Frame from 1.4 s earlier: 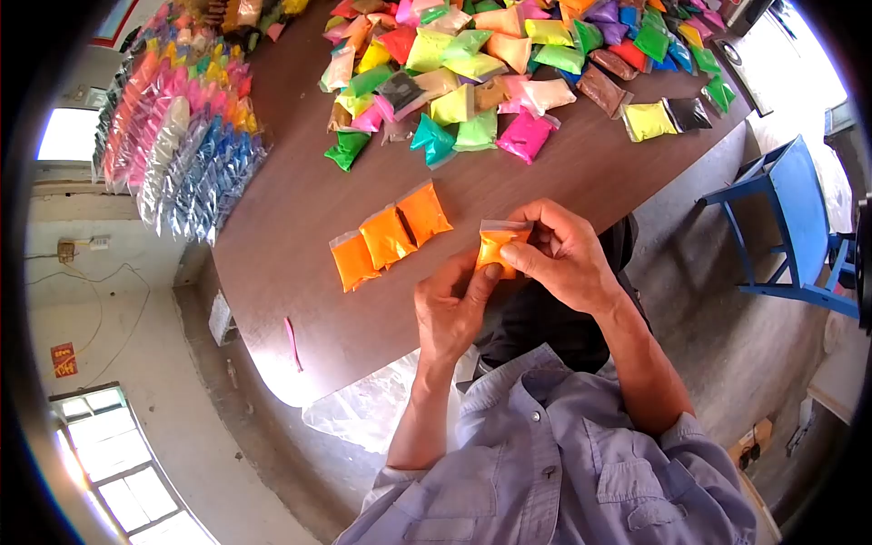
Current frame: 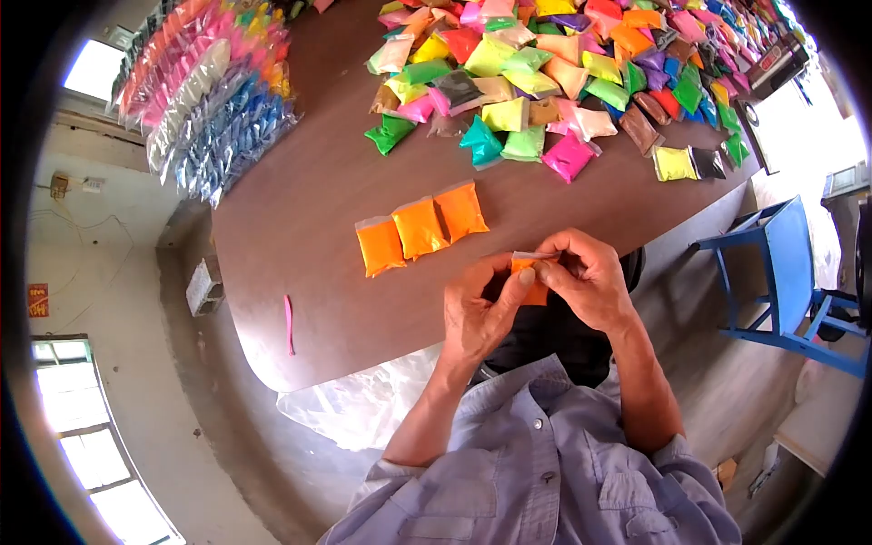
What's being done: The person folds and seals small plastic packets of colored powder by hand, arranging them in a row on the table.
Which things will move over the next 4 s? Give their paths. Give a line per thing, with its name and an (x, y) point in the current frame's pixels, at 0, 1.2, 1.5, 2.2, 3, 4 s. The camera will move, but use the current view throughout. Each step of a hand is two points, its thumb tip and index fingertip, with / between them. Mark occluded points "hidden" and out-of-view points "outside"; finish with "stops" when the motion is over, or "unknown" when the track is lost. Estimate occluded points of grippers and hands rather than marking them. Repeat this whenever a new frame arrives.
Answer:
orange powder packet: (531, 278) (526, 255) (529, 257) (489, 224) (460, 211) (462, 210)
left hand: (522, 272)/(519, 266) (520, 277)/(514, 265) (515, 274)/(512, 265) (403, 289)/(395, 282) (339, 279)/(342, 278) (338, 277)/(347, 276)
right hand: (539, 266)/(539, 259) (537, 253)/(538, 236) (535, 256)/(540, 234) (490, 216)/(493, 201) (454, 199)/(465, 175) (586, 205)/(573, 185)

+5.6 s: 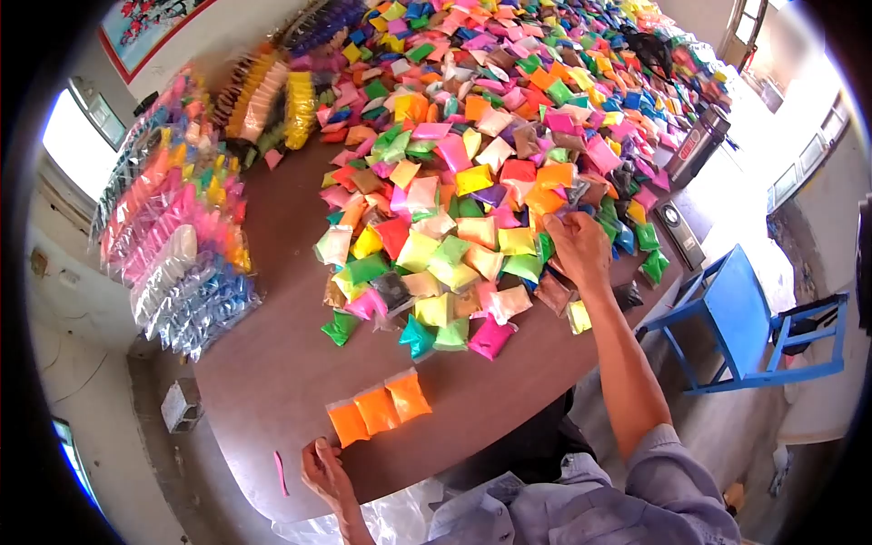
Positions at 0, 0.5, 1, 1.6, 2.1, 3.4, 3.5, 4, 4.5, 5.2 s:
orange powder packet: (544, 202) (548, 227) (486, 377) (483, 419) (493, 428) (490, 406) (489, 405) (494, 397) (497, 404) (496, 414)
left hand: (316, 440)/(323, 441) (317, 442)/(324, 444) (311, 450)/(324, 454) (486, 429)/(477, 415) (489, 419)/(483, 410) (495, 413)/(489, 408) (492, 412)/(485, 408) (499, 411)/(493, 408) (497, 410)/(493, 408) (488, 408)/(488, 407)
right hand: (552, 219)/(566, 220) (555, 241)/(565, 247) (496, 382)/(497, 373) (499, 424)/(496, 411) (500, 421)/(499, 413) (501, 399)/(498, 394) (500, 400)/(499, 394) (505, 395)/(504, 388) (506, 401)/(505, 391) (502, 406)/(502, 401)

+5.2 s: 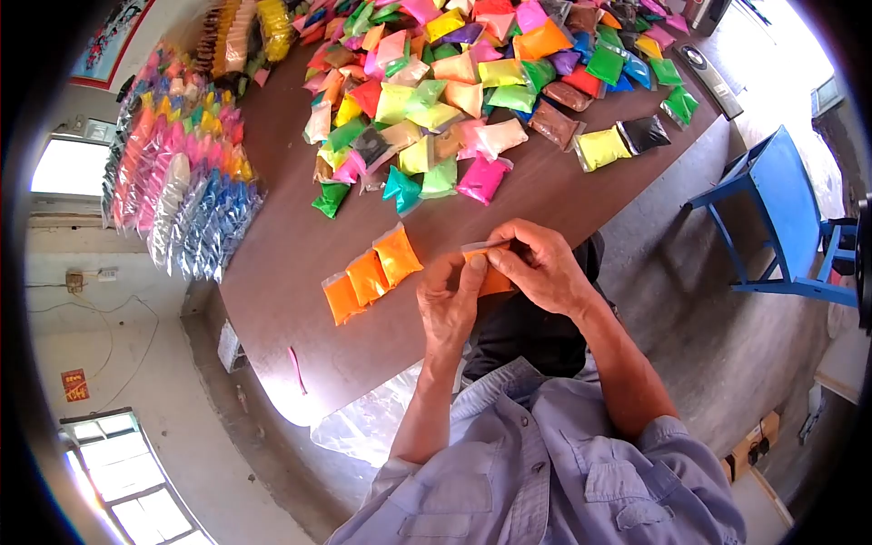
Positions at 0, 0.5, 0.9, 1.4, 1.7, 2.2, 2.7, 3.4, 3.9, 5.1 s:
orange powder packet: (489, 268) (487, 269) (487, 270) (482, 251) (483, 248) (482, 239) (478, 240) (486, 259) (489, 266) (490, 267)
right hand: (494, 257)/(495, 251) (494, 253)/(496, 250) (491, 253)/(493, 246) (494, 249)/(497, 238) (496, 248)/(497, 233) (498, 245)/(495, 230) (496, 248)/(496, 231) (492, 254)/(495, 245) stops

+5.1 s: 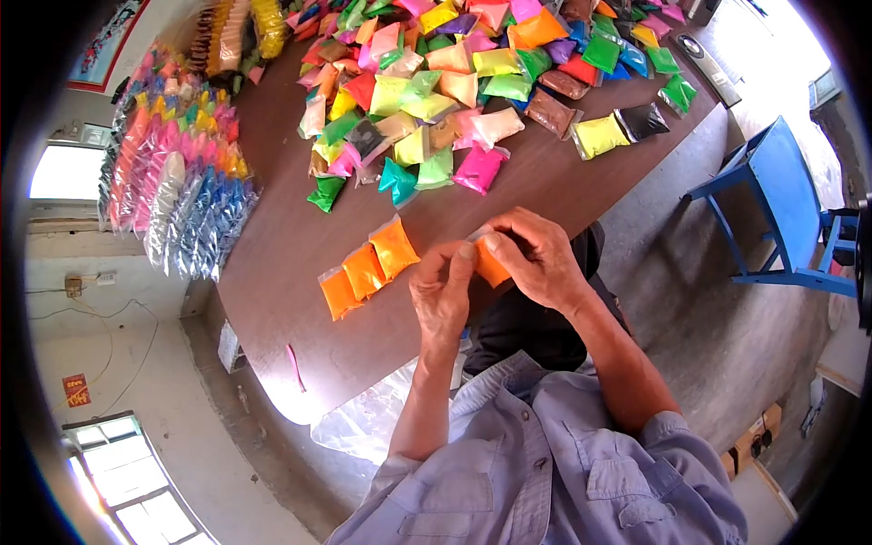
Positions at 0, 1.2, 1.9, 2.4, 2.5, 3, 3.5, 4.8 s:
orange powder packet: (488, 258) (480, 251) (485, 252) (485, 246) (484, 246) (481, 247) (479, 253) (477, 240)
right hand: (492, 237)/(491, 234) (488, 261)/(488, 244) (495, 256)/(494, 243) (492, 257)/(490, 239) (491, 254)/(489, 237) (492, 251)/(490, 238) stops

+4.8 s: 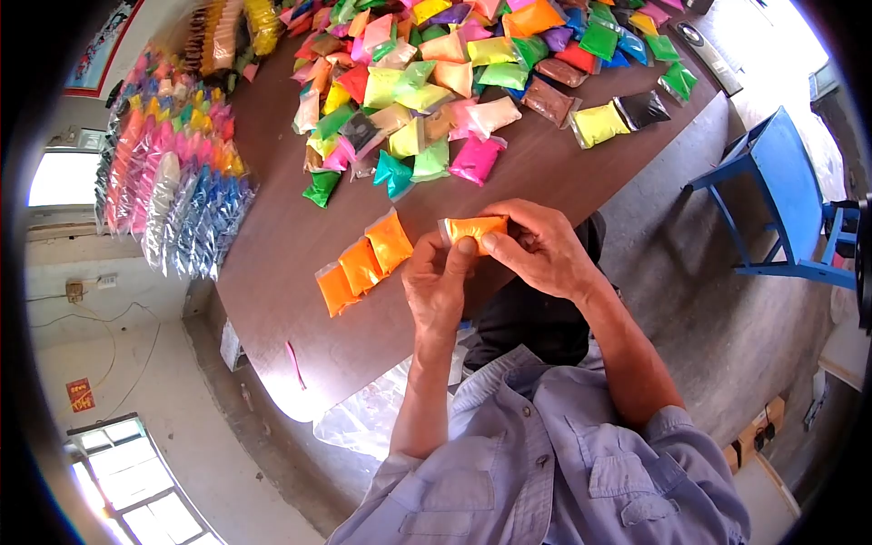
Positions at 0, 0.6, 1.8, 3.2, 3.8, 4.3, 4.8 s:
orange powder packet: (474, 232) (473, 230) (481, 243) (499, 241) (510, 209) (499, 199) (496, 188)
left hand: (467, 241)/(463, 238) (469, 240)/(463, 234) (461, 238)/(465, 236) (475, 249)/(473, 249) (486, 206)/(492, 215) (496, 209)/(500, 205) (503, 204)/(502, 208)
right hand: (489, 238)/(487, 222) (489, 240)/(486, 220) (489, 238)/(493, 234) (493, 245)/(495, 228) (511, 188)/(508, 186) (512, 189)/(511, 188) (514, 176)/(518, 182)

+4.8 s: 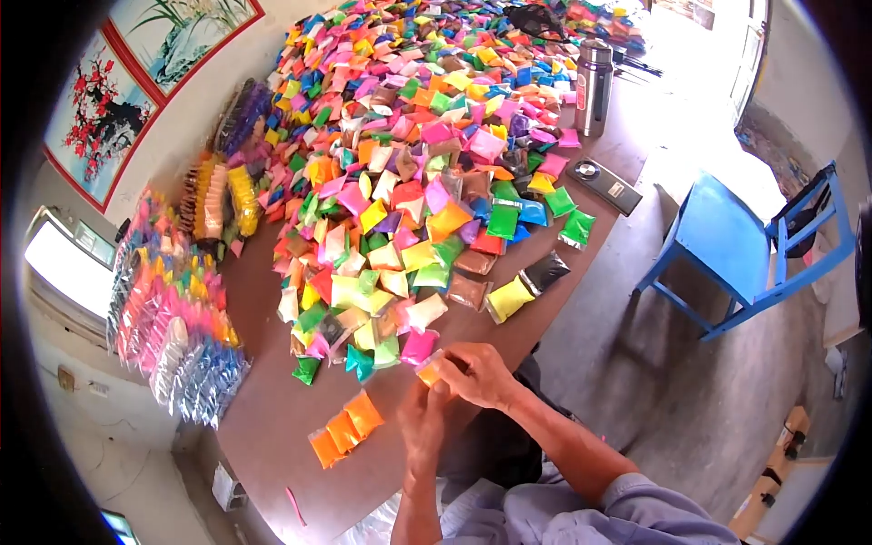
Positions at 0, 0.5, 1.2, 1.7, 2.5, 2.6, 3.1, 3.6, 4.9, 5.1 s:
orange powder packet: (431, 371) (437, 368) (445, 367) (444, 376) (443, 380) (445, 380) (442, 378) (443, 367) (447, 354) (447, 353)
left hand: (438, 381)/(440, 382) (447, 383)/(444, 378) (439, 361)/(437, 364) (430, 361)/(436, 362) (429, 365)/(433, 363) (431, 364)/(434, 361) (431, 364)/(429, 362) (436, 365)/(433, 367) (444, 366)/(439, 357) (443, 366)/(441, 356)
right hand: (439, 363)/(445, 365) (443, 358)/(449, 358) (449, 350)/(449, 349) (446, 353)/(447, 353) (444, 357)/(447, 358) (446, 356)/(449, 356) (444, 357)/(448, 356) (446, 353)/(449, 350) (451, 347)/(453, 338) (451, 350)/(451, 341)

